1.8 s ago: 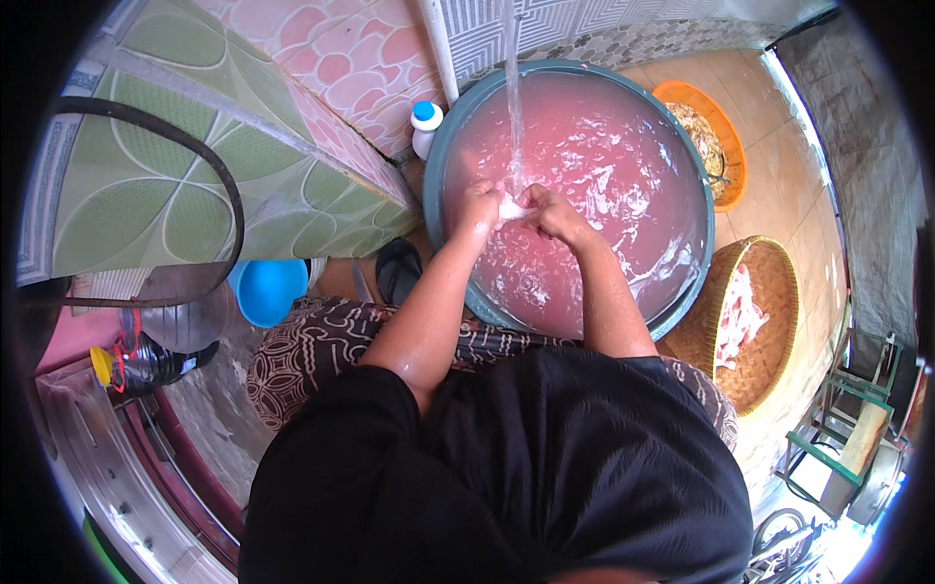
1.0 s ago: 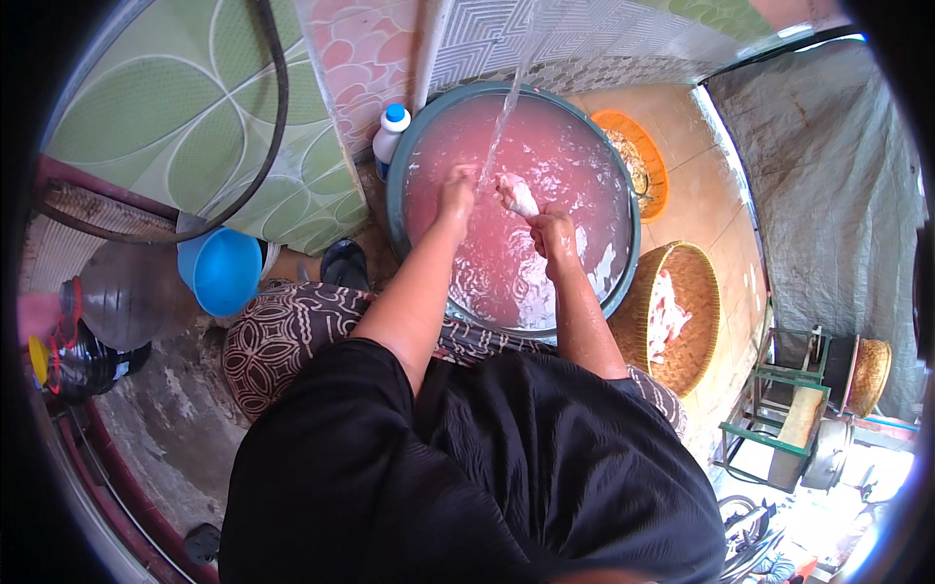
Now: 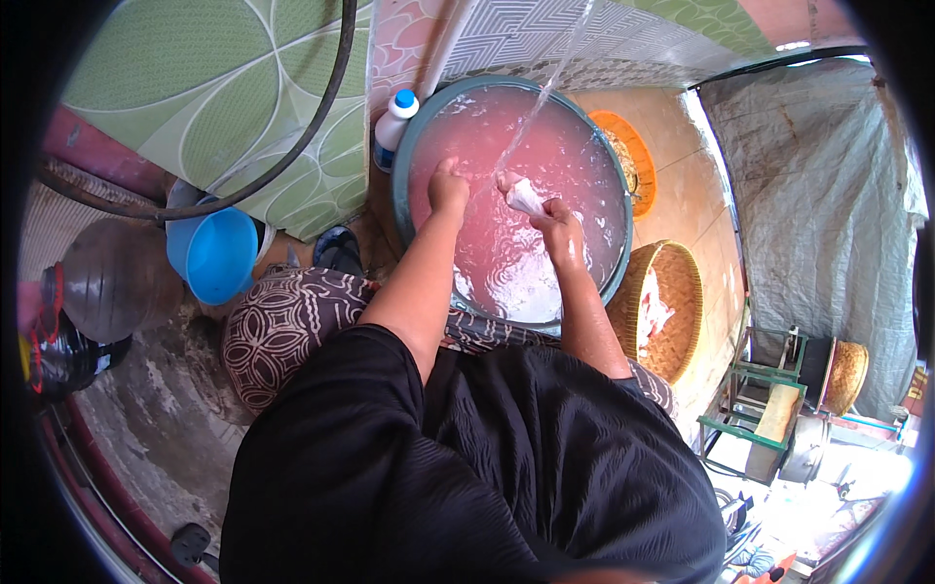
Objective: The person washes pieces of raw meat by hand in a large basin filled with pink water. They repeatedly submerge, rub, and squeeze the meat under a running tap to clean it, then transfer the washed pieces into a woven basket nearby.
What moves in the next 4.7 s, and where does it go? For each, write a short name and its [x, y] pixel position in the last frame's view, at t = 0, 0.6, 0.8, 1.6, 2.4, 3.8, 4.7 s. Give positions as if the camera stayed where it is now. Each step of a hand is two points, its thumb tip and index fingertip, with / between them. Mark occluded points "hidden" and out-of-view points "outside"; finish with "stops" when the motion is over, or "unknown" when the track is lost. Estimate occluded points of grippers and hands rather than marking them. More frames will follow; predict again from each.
raw chicken drumstick: [523, 197] [517, 210] [512, 205] [483, 172] [474, 172] [468, 175] [515, 212]
left hand: [465, 173]/[468, 161] [515, 188]/[509, 189] [505, 169]/[507, 175] [497, 170]/[481, 155] [474, 130]/[475, 144] [452, 130]/[464, 145] [464, 169]/[470, 168]
right hand: [534, 220]/[538, 217] [527, 227]/[534, 220] [525, 231]/[531, 223] [485, 208]/[485, 209] [471, 191]/[460, 188] [535, 169]/[496, 169] [532, 238]/[529, 238]

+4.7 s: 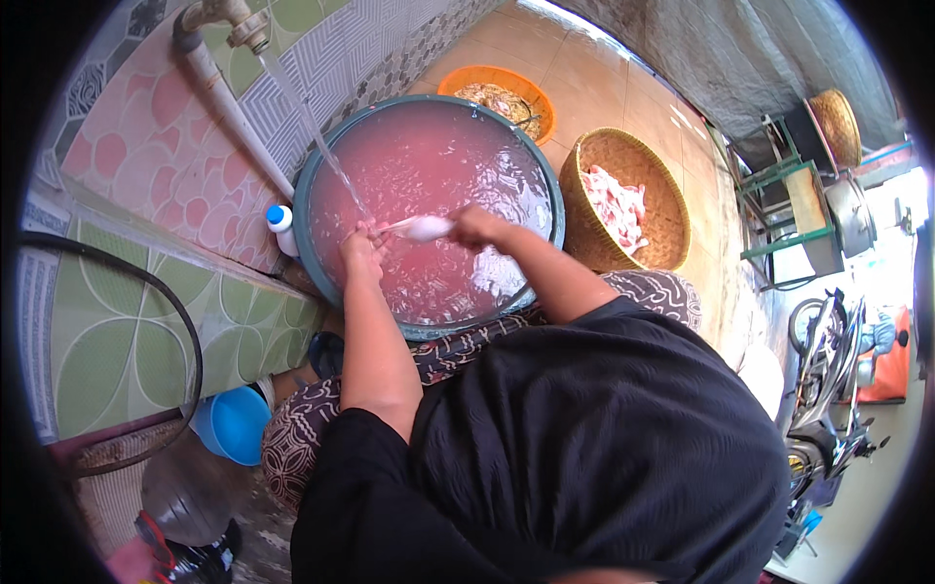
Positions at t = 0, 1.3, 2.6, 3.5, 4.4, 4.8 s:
left hand: [363, 226]/[368, 220] [348, 234]/[344, 230] [347, 236]/[352, 226] [338, 235]/[342, 229] [342, 233]/[344, 226] [360, 227]/[359, 218]
right hand: [451, 236]/[450, 238] [442, 291]/[443, 293] [584, 153]/[586, 153] [587, 152]/[584, 151] [567, 54]/[565, 43] [537, 63]/[536, 59]

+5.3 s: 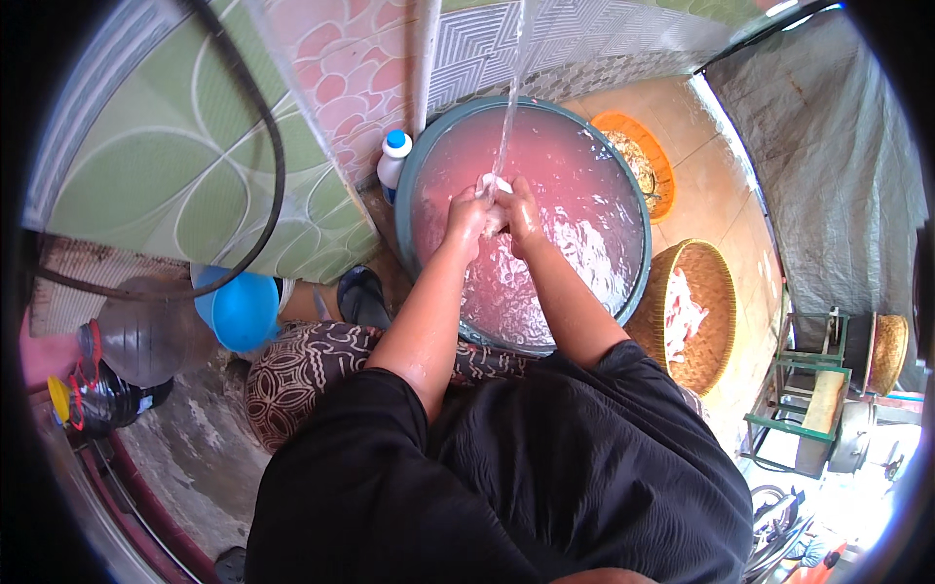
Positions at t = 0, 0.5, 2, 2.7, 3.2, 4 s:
pale raw chicken piece: [494, 200] [533, 199] [532, 224] [516, 226] [523, 229] [520, 233]
left hand: [492, 195]/[498, 190] [499, 178]/[506, 192] [538, 205]/[546, 205] [493, 177]/[518, 191] [525, 196]/[531, 196] [502, 185]/[515, 197]
right hand: [494, 188]/[497, 187] [551, 189]/[536, 178] [538, 222]/[540, 208] [524, 227]/[523, 202] [530, 228]/[528, 202] [529, 240]/[518, 219]

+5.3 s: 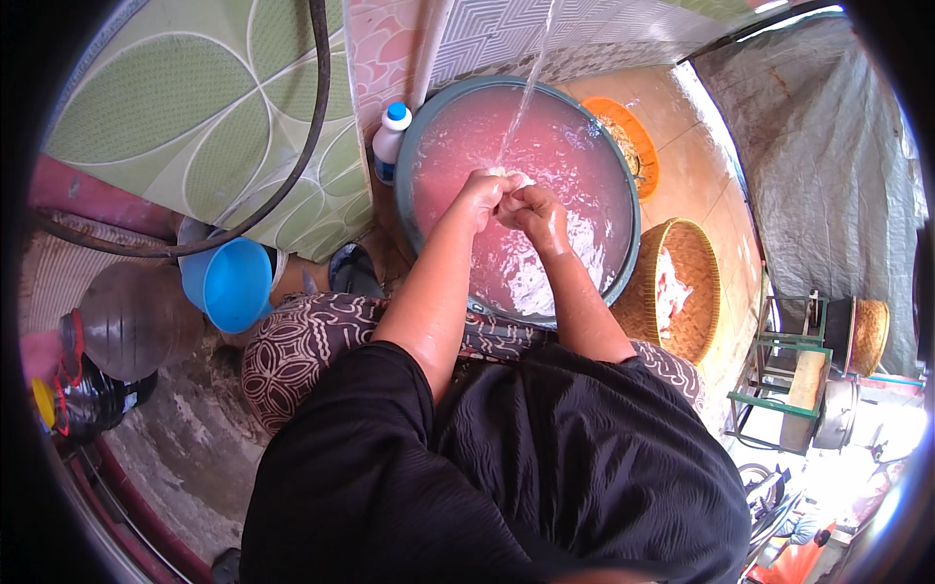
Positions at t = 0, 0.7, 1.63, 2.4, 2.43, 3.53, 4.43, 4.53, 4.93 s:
pale raw chicken piece: [511, 193] [504, 203] [502, 208] [502, 209] [505, 210] [495, 182] [513, 198] [518, 199] [505, 198]
left hand: [516, 173]/[522, 178] [478, 147]/[497, 169] [492, 152]/[504, 179] [526, 176]/[528, 186] [530, 178]/[532, 188] [492, 152]/[494, 155] [502, 146]/[519, 161] [507, 150]/[522, 163] [508, 174]/[512, 171]
right hand: [519, 211]/[513, 200] [518, 184]/[517, 185] [529, 177]/[517, 184] [515, 168]/[501, 175] [520, 170]/[507, 176] [486, 187]/[499, 186] [526, 186]/[526, 176] [530, 181]/[528, 172] [519, 168]/[517, 163]

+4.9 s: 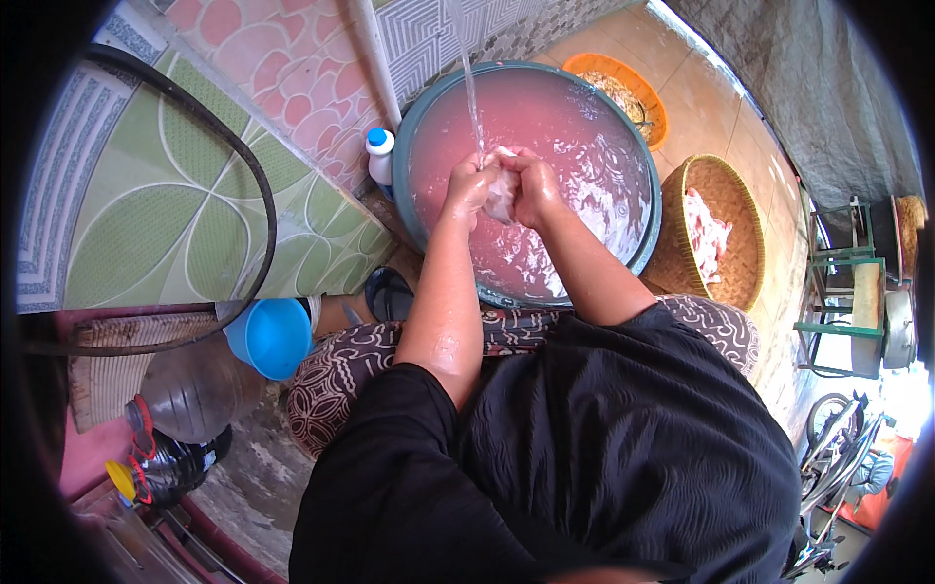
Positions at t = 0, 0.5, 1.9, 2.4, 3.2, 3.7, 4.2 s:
pale raw chicken piece: [501, 188] [495, 206] hidden hidden hidden hidden hidden
left hand: [497, 164]/[501, 160] [472, 161]/[485, 173] [431, 171]/[415, 161] [433, 175]/[420, 163] [474, 192]/[474, 189] [445, 182]/[448, 179] [463, 174]/[472, 177]
right hand: [504, 155]/[502, 151] [499, 188]/[497, 178] [530, 264]/[531, 257] [518, 275]/[519, 269] [484, 180]/[475, 187] [485, 179]/[473, 176] [514, 176]/[507, 174]

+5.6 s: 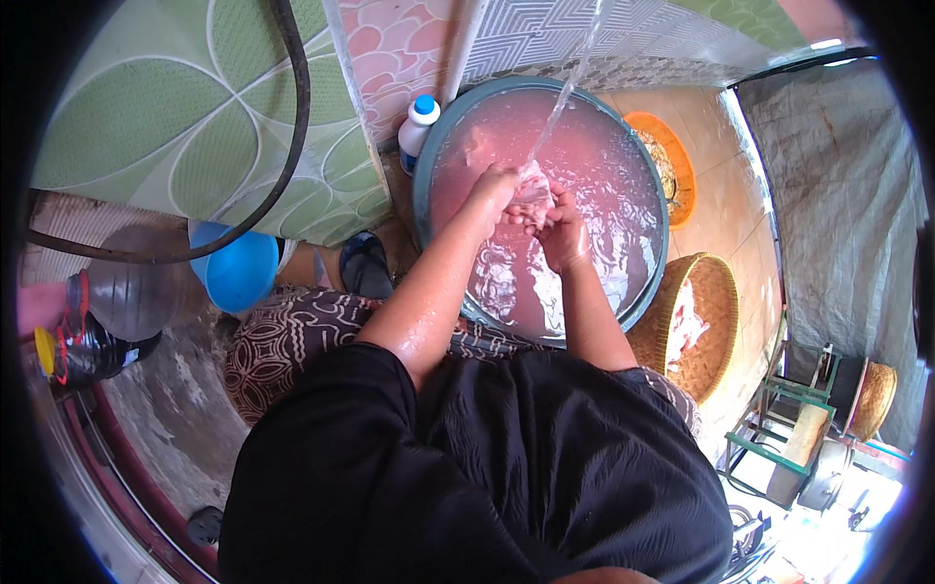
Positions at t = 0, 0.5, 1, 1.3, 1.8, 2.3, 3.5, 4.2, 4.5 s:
raw chicken piece with loose skin: [532, 196] [520, 208] [519, 229] [514, 236] [496, 235] [492, 234] [489, 220] [495, 224] [507, 232]
left hand: [523, 174]/[527, 180] [526, 197]/[515, 178] [527, 218]/[522, 199] [518, 229]/[517, 212] [510, 223]/[512, 213] [497, 228]/[507, 211] [494, 178]/[499, 197] [497, 188]/[503, 197] [508, 200]/[513, 210]
right hand: [548, 213]/[543, 184] [539, 212]/[525, 200] [537, 222]/[533, 210] [531, 210]/[530, 204] [538, 197]/[535, 198] [528, 207]/[524, 201] [499, 206]/[500, 196] [507, 190]/[506, 199] [524, 187]/[518, 192]

